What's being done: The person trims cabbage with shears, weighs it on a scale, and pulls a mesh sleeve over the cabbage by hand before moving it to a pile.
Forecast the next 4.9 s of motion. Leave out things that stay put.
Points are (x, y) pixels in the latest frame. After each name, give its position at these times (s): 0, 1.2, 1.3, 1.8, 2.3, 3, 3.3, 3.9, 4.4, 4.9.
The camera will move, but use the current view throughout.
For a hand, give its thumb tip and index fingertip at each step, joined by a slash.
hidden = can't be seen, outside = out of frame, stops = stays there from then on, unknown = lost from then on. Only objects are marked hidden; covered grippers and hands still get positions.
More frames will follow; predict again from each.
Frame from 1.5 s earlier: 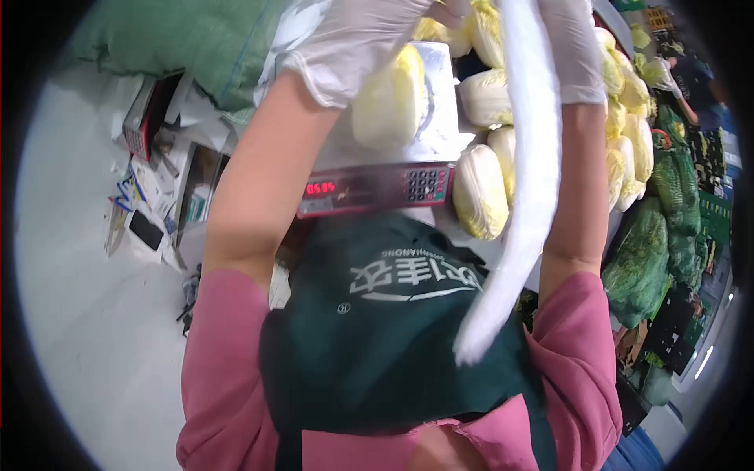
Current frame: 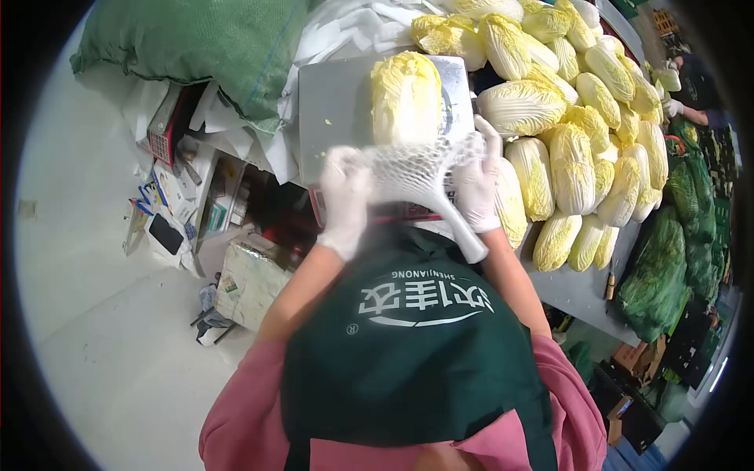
napa cabbage: (405, 100) (434, 78) (451, 67) outside outside stops
napa cabbage: hidden hidden hidden (576, 12) (571, 7) (429, 57) (391, 87) (423, 111) stops
white foam mesh sleeve: (422, 177) (436, 97) (445, 92) outside outside stops
white foam mesh sleeve: hidden hidden hidden hidden hidden hidden hidden (566, 91) (527, 188) (424, 219)
left hand: (372, 165)/(366, 151) outside outside (387, 13)/(378, 10) (410, 18)/(407, 16) (453, 105)/(408, 59) (421, 140)/(352, 87) (405, 33)/(397, 13) (467, 155)/(479, 136) (405, 203)/(391, 202)
right hand: (468, 143)/(475, 120) (474, 57)/(448, 54) (475, 76)/(459, 63) outside (572, 28)/outside (489, 30)/outside outside outside (519, 123)/(510, 118) (479, 208)/(460, 196)

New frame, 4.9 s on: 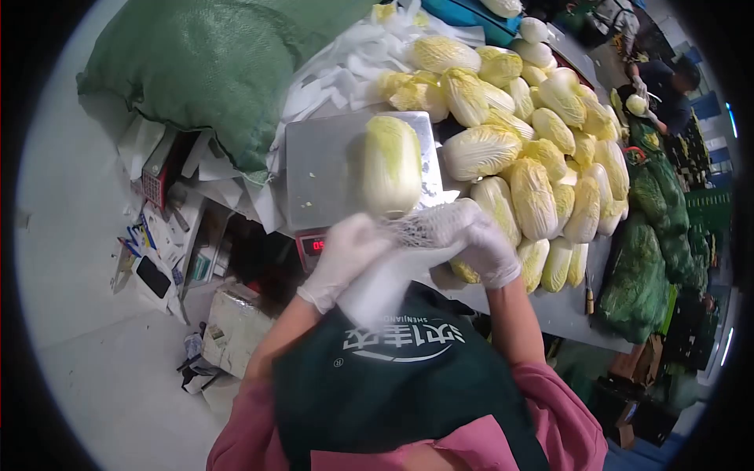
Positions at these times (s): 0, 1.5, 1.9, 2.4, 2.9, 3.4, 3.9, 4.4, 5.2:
napa cabbage: (391, 165) (489, 102) (565, 62) (559, 69) stops
napa cabbage: (500, 67) (500, 67) (500, 67) (510, 60) (410, 145) (397, 151) (399, 165) (399, 165) (386, 162)
white foam mesh sleeve: (401, 257) (486, 122) (565, 62) (559, 69) stops
white foam mesh sleeve: hidden hidden hidden hidden hidden (462, 29) (522, 240) (401, 256) (385, 162)
left hand: (384, 240)/(372, 241) (487, 56)/(473, 30) (410, 77)/(398, 66) (425, 87)/(415, 72) (423, 144)/(392, 129) (397, 153)/(367, 116) (453, 225)/(456, 210) (384, 224)/(381, 214) (367, 138)/(386, 131)
right hand: (445, 237)/(429, 229) (552, 94)/(516, 84) (557, 51)/(568, 48) (511, 64)/(512, 46) (404, 50)/(393, 30) outside (472, 201)/(467, 183) (434, 225)/(439, 212) (423, 136)/(412, 134)

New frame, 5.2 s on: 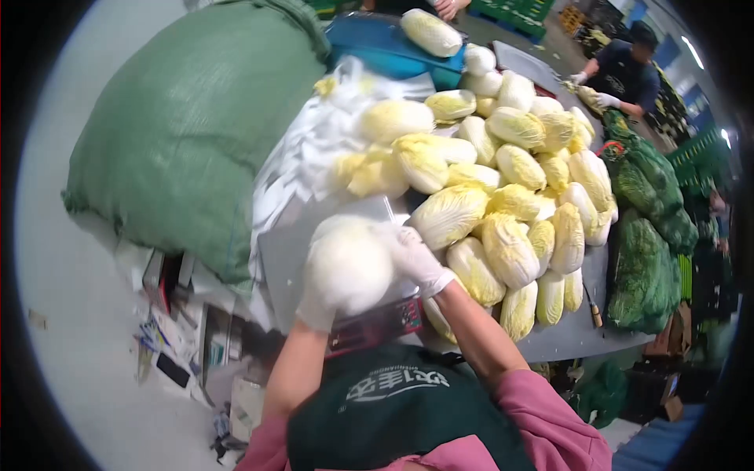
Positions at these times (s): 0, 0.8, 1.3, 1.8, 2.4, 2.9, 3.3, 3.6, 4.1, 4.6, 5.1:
napa cabbage: (350, 264) (511, 75) (481, 84) stops
napa cabbage: (451, 105) (451, 105) (445, 92) (355, 228) (337, 254) (329, 262) (329, 262) (329, 262) (324, 229) (330, 219) (314, 262)
white foam mesh sleeve: (350, 261) (512, 73) (481, 84) stops
white foam mesh sleeve: hidden hidden hidden hidden (334, 97) (449, 359) (341, 374) (340, 313) (310, 217) (325, 213) (307, 268)
left hand: (326, 248)/(344, 232) (367, 182)/(357, 164) (355, 198)/(347, 181) (369, 242)/(331, 219) (327, 270)/(296, 243) (409, 312)/(403, 303) (352, 335)/(345, 334) (301, 295)/(296, 290) (286, 239)/(299, 231) (288, 230)/(301, 220) (325, 259)/(320, 238)
right hand: (375, 237)/(366, 236) (506, 86)/(518, 70) (447, 104)/(445, 75) (353, 159)/(352, 147) (343, 94)/(344, 75) (422, 287)/(421, 278) (385, 335)/(382, 326) (368, 281)/(365, 271) (355, 213)/(345, 212) (364, 195)/(344, 195) (341, 213)/(336, 220)

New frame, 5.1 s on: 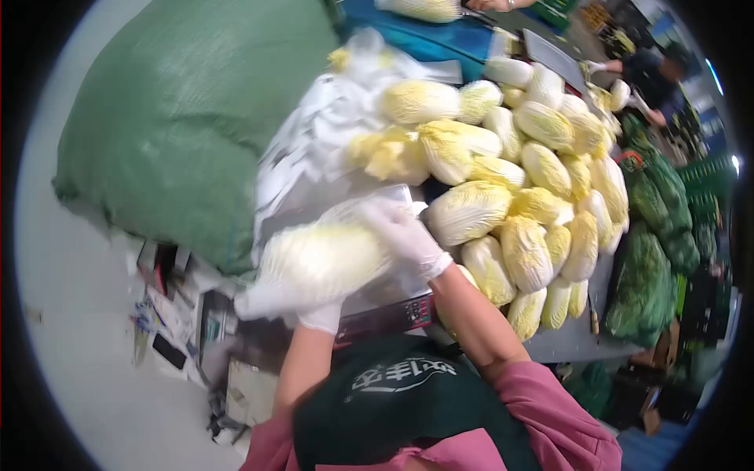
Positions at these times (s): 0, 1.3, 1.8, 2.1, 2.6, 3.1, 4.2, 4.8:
napa cabbage: (326, 259) (467, 26) (464, 21) (461, 18) (461, 18) (461, 18) (461, 18) hidden
napa cabbage: (445, 152) (445, 152) (445, 152) (439, 137) (367, 255) (325, 258) (348, 280) (348, 280)
white foam mesh sleeve: (318, 265) (467, 26) (463, 20) (460, 17) (460, 17) (460, 17) (460, 17) hidden
white foam mesh sleeve: hidden hidden hidden hidden hidden (490, 274) (398, 370) (369, 362)
left hand: (337, 254)/(332, 228) (340, 195)/(341, 175) (385, 173)/(384, 154) (419, 209)/(396, 167) (376, 279)/(326, 241) (355, 273)/(350, 239) (388, 320)/(387, 314) (359, 331)/(350, 336)
right hand: (362, 211)/(355, 217) (462, 12)/(484, 1) (448, 118)/(447, 84) (425, 146)/(435, 95) (350, 106)/(346, 97) (558, 212)/(539, 177) (417, 311)/(413, 300) (407, 339)/(407, 318)

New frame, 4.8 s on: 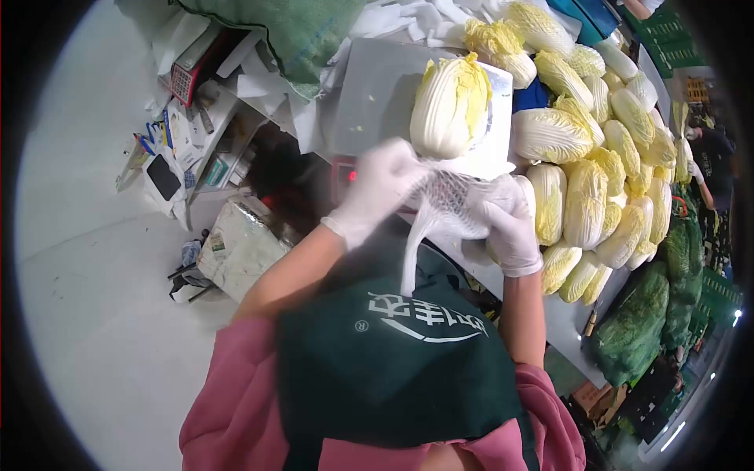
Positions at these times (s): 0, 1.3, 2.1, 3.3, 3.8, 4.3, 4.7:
napa cabbage: (451, 107) (605, 43) outside hidden hidden hidden hidden
napa cabbage: (501, 52) hidden (497, 48) (471, 97) stops
white foam mesh sleeve: (442, 206) (602, 40) outside hidden hidden hidden hidden
white foam mesh sleeve: hidden hidden outside (494, 258) (589, 267) (457, 229) (495, 169)
left hand: (432, 174)/(417, 177) outside outside (505, 161)/(514, 149) (508, 194)/(509, 191) (514, 159)/(524, 156) (462, 135)/(449, 126)
right hand: (490, 200)/(494, 181) (610, 67)/(592, 48) (520, 70)/(518, 29) (515, 150)/(514, 145) (518, 182)/(512, 174) (534, 209)/(517, 197) (525, 169)/(525, 169)

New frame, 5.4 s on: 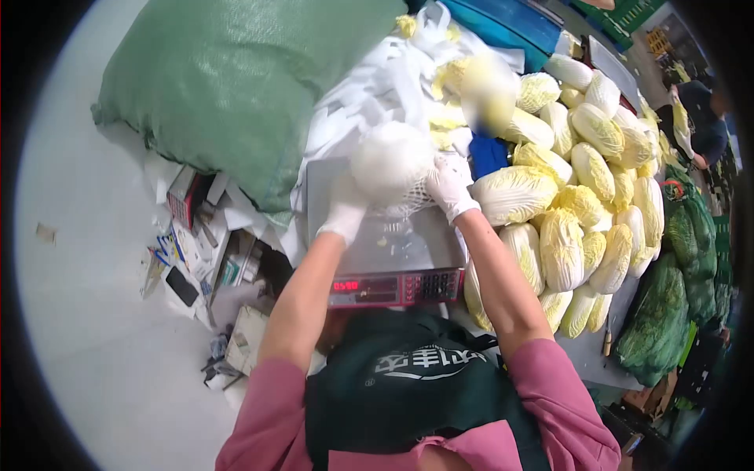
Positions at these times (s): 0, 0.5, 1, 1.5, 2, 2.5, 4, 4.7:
napa cabbage: (392, 162) (436, 149) (552, 25) (541, 18) hidden hidden hidden hidden
napa cabbage: (525, 127) (525, 127) (525, 127) (511, 121) (482, 144) (420, 237) (420, 237) (372, 225)
white foam mesh sleeve: (395, 167) (451, 149) (552, 24) (541, 18) hidden hidden hidden hidden
white foam mesh sleeve: hidden hidden hidden hidden (392, 116) (506, 92) (451, 278) (372, 223)
left hand: (370, 178)/(367, 167) (404, 106)/(420, 101) (428, 78)/(422, 63) (406, 82)/(420, 67) (375, 119)/(373, 114) (439, 132)/(408, 122) (441, 258)/(437, 231) (327, 193)/(343, 179)
right hand: (419, 164)/(414, 156) (506, 142)/(495, 102) (549, 8)/(557, 6) (524, 128)/(523, 99) (504, 164)/(499, 110) (509, 147)/(538, 94) (455, 286)/(462, 263) (385, 192)/(376, 186)

